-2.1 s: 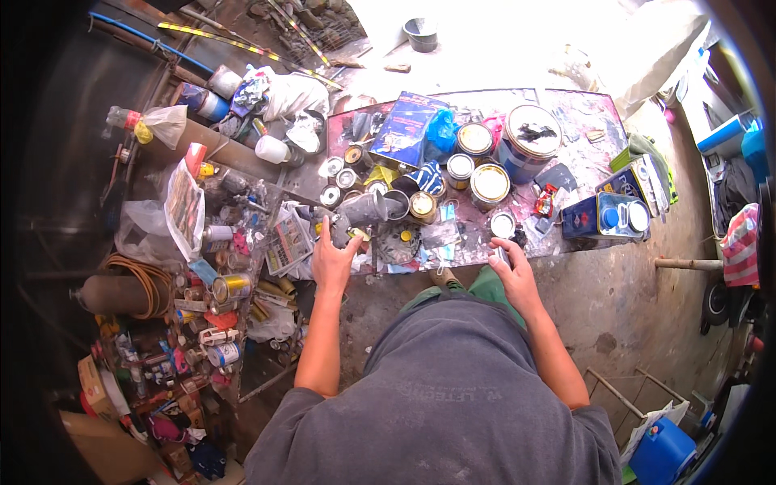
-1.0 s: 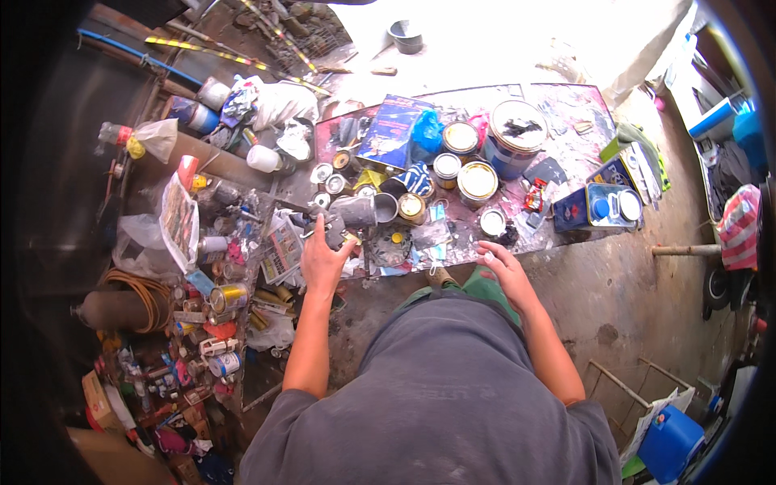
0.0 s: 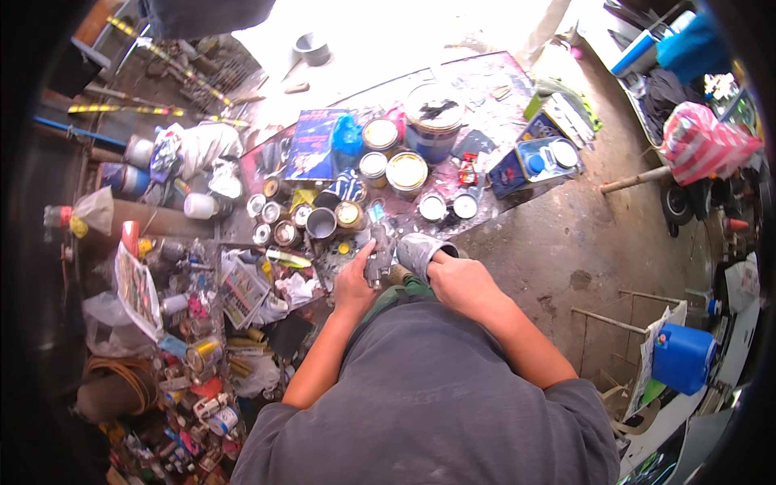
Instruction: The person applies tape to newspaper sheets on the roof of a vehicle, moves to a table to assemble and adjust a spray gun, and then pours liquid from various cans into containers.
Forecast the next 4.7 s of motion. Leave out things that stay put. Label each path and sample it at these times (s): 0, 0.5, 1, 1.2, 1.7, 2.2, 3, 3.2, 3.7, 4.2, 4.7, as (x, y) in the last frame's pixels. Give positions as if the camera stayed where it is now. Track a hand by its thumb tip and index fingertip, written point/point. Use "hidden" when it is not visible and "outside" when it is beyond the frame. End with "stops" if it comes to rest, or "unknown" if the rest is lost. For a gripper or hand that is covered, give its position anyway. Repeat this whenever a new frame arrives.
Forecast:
grey spray gun with metal cup: (406, 255) (478, 304) (516, 336) (527, 348) (574, 359) (567, 360) (556, 370) (557, 376) (557, 373) (565, 369) (568, 382)
small metal spray gun air cap: hidden hidden (582, 387) (581, 395) (575, 399) (572, 409) (575, 417) (573, 408) (573, 413) stops
left hand: (383, 272)/(372, 241) (442, 306)/(454, 280) (499, 348)/(497, 345) (517, 362)/(519, 357) (559, 380)/(551, 373) (550, 383)/(546, 378) (543, 396)/(544, 387) (543, 400)/(547, 386) (545, 398)/(545, 387) (547, 400)/(547, 390) (551, 408)/(552, 395)
right hand: (439, 278)/(436, 275) (488, 325)/(485, 308) (583, 391)/(586, 381) (583, 399)/(585, 386) (567, 406)/(583, 394) (563, 415)/(579, 405) (566, 421)/(582, 413) (566, 412)/(575, 400) (564, 419)/(581, 409) stops

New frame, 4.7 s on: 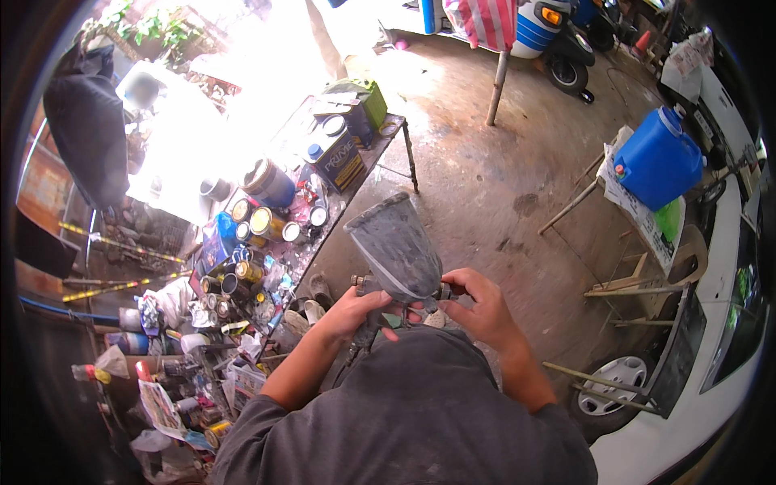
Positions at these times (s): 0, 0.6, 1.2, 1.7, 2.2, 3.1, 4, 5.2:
grey spray gun with metal cup: (395, 259) (398, 252) (397, 270) (375, 272) (378, 274) (458, 329) (345, 308) (377, 333)
small metal spray gun air cap: (446, 291) (450, 286) (447, 289) (433, 282) (434, 285) (439, 286) (414, 296) (409, 288)
left hand: (387, 293)/(408, 288) (387, 286)/(408, 285) (385, 289)/(397, 285) (371, 290)/(383, 282) (369, 296)/(380, 288) (406, 323)/(429, 288) (362, 299)/(383, 284) (373, 312)/(381, 284)
right hand: (443, 305)/(445, 280) (443, 299)/(449, 273) (442, 288)/(441, 274) (433, 292)/(437, 253) (432, 281)/(437, 244) (429, 262)/(417, 260) (410, 288)/(406, 268) (415, 271)/(415, 296)

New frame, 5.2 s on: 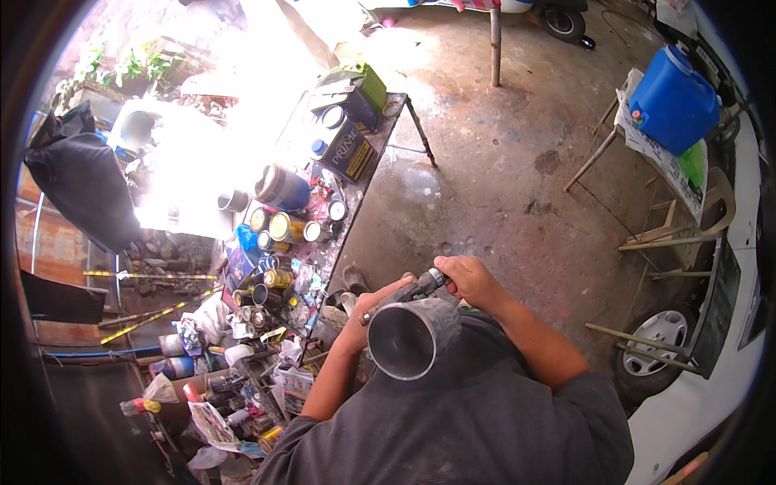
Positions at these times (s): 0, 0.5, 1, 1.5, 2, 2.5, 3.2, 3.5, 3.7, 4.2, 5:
grey spray gun with metal cup: (410, 327) (401, 296) (317, 262) (311, 264) (316, 272) (322, 255) (330, 280) (330, 278) (333, 281) (333, 267) (312, 212)
small metal spray gun air cap: (436, 276) (408, 257) hidden hidden hidden hidden hidden hidden hidden hidden hidden
paint can with drip-streaked label: (287, 228) (287, 228) (287, 228) (287, 228) (287, 228) (287, 228) (296, 225) (281, 220) (276, 210) (307, 211) (303, 227)
yellow-stained paint can lid with white underside: (279, 226) (279, 226) (279, 226) (279, 226) (279, 226) (279, 226) (289, 225) (275, 212) (265, 190) (298, 192) (298, 205)
left hand: (402, 306)/(408, 276) (389, 297)/(387, 268) (316, 280)/(319, 279) (309, 281)/(302, 280) (310, 285)/(298, 282) (318, 272)/(302, 269) (333, 303)/(312, 302) (337, 296)/(314, 296) (335, 297)/(315, 297) (323, 287)/(320, 288) (305, 227)/(308, 237)
right hand: (440, 258)/(443, 284) (428, 241)/(431, 262) (439, 258)/(446, 272) (351, 205)/(356, 196) (346, 210)/(341, 202) (360, 212)/(354, 198) (308, 234)/(280, 220) (294, 220)/(267, 206) (278, 205)/(263, 182) (313, 206)/(294, 179) (322, 215)/(294, 185)

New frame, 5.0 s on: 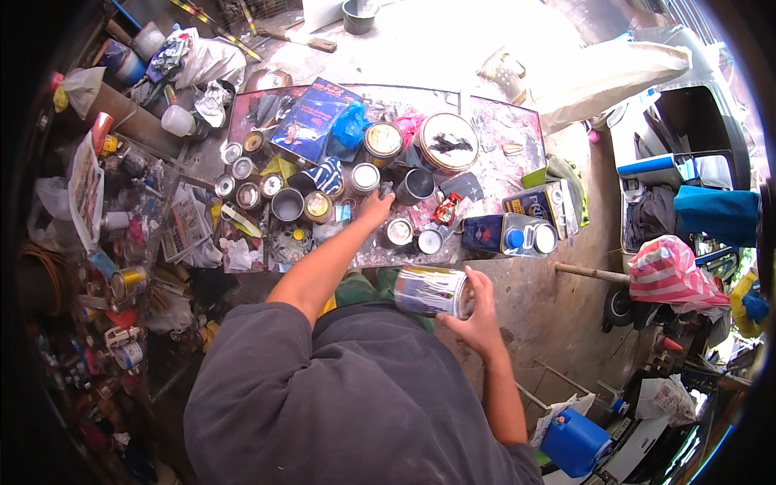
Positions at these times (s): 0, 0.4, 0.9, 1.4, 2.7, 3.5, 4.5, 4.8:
paint can with drip-streaked label: (433, 292) (452, 270) (441, 289) (414, 262) (398, 243) stops
yellow-stained paint can lid with white underside: (466, 296) (466, 281) (466, 293) (431, 263) (400, 243) stops
small tin with stained white lid: (399, 232) (399, 232) (403, 231) (313, 270) (240, 231) stops
round translucent plastic cup: (544, 239) (544, 239) (544, 239) (544, 239) (544, 239) (533, 234) (292, 201) (289, 202)
left hand: (391, 195)/(376, 191) (399, 236)/(402, 210) (403, 238)/(411, 220) (321, 280)/(292, 261) (272, 237)/(256, 208) (375, 242)/(380, 224) (299, 216)/(296, 183) (295, 221)/(297, 187)
right hand: (453, 307)/(482, 264) (445, 295)/(474, 258) (453, 310)/(471, 267) (421, 281)/(428, 238) (426, 284)/(442, 280) (541, 233)/(541, 228) (435, 287)/(438, 274) (437, 288)/(444, 275)

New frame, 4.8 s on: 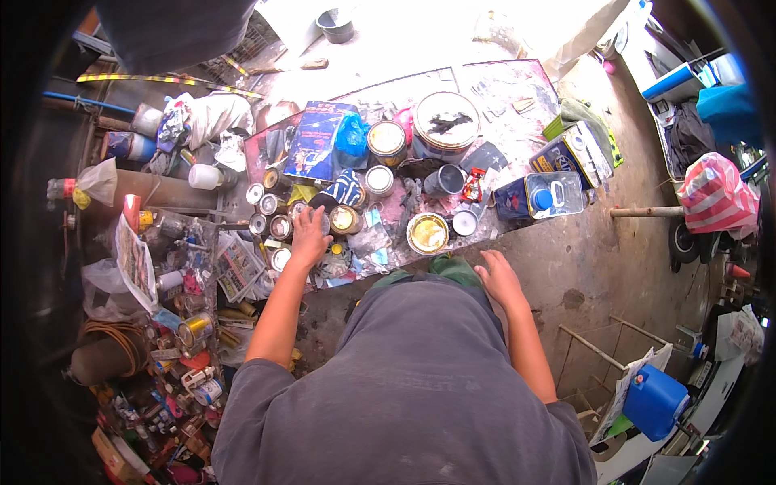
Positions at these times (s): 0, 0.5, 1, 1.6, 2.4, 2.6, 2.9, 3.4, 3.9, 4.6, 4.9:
yellow-stained paint can lid with white underside: (428, 233) (428, 233) (434, 236) (434, 234) (416, 231) (390, 224) (381, 272) (395, 308) (418, 281) (513, 99) (522, 116)
left hand: (328, 238)/(320, 208) (333, 230)/(317, 201) (421, 248)/(444, 221) (421, 245)/(444, 227) (423, 250)/(414, 220) (403, 233)/(376, 211) (353, 265)/(382, 256) (343, 295)/(403, 290) (359, 267)/(429, 262) (395, 244)/(417, 240) (407, 303)/(409, 305)
right hand: (478, 268)/(483, 253) (459, 231)/(465, 213) (458, 245)/(457, 230) (463, 242)/(461, 230) (475, 256)/(475, 246) (470, 277)/(468, 264) (451, 291)/(447, 281) (424, 293)/(417, 295) (446, 261)/(438, 266) (532, 96)/(527, 98) (521, 104)/(519, 104)

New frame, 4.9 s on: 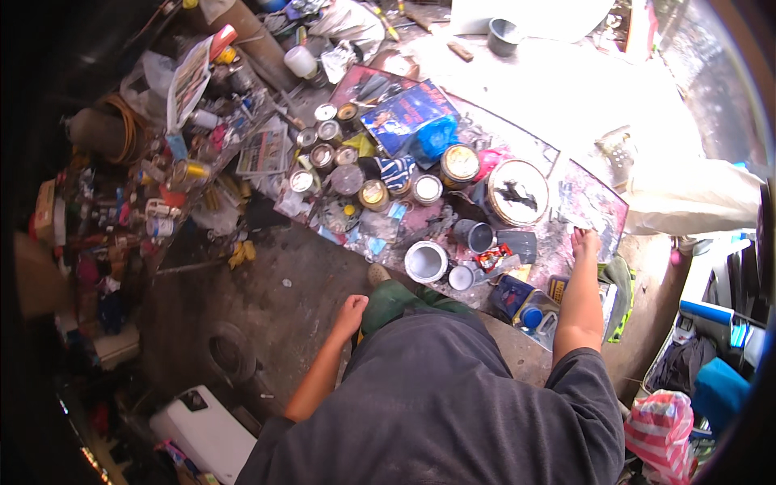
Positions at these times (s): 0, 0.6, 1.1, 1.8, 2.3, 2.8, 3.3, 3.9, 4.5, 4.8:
left hand: (366, 297)/(366, 299) (411, 245)/(406, 231) (443, 239)/(440, 228) (454, 258)/(453, 245) (446, 208)/(439, 206) (443, 206)/(440, 197) (432, 257)/(436, 245) (335, 330)/(340, 329) (306, 362)/(311, 365) (278, 321)/(284, 323)
right hand: (585, 227)/(584, 225) (599, 225)/(603, 212) (503, 329)/(502, 316) (488, 311)/(486, 298) (506, 345)/(508, 332) (504, 339)/(507, 327) (485, 313)/(486, 298) (338, 315)/(329, 304) (308, 311)/(314, 303) (279, 280)/(287, 276)

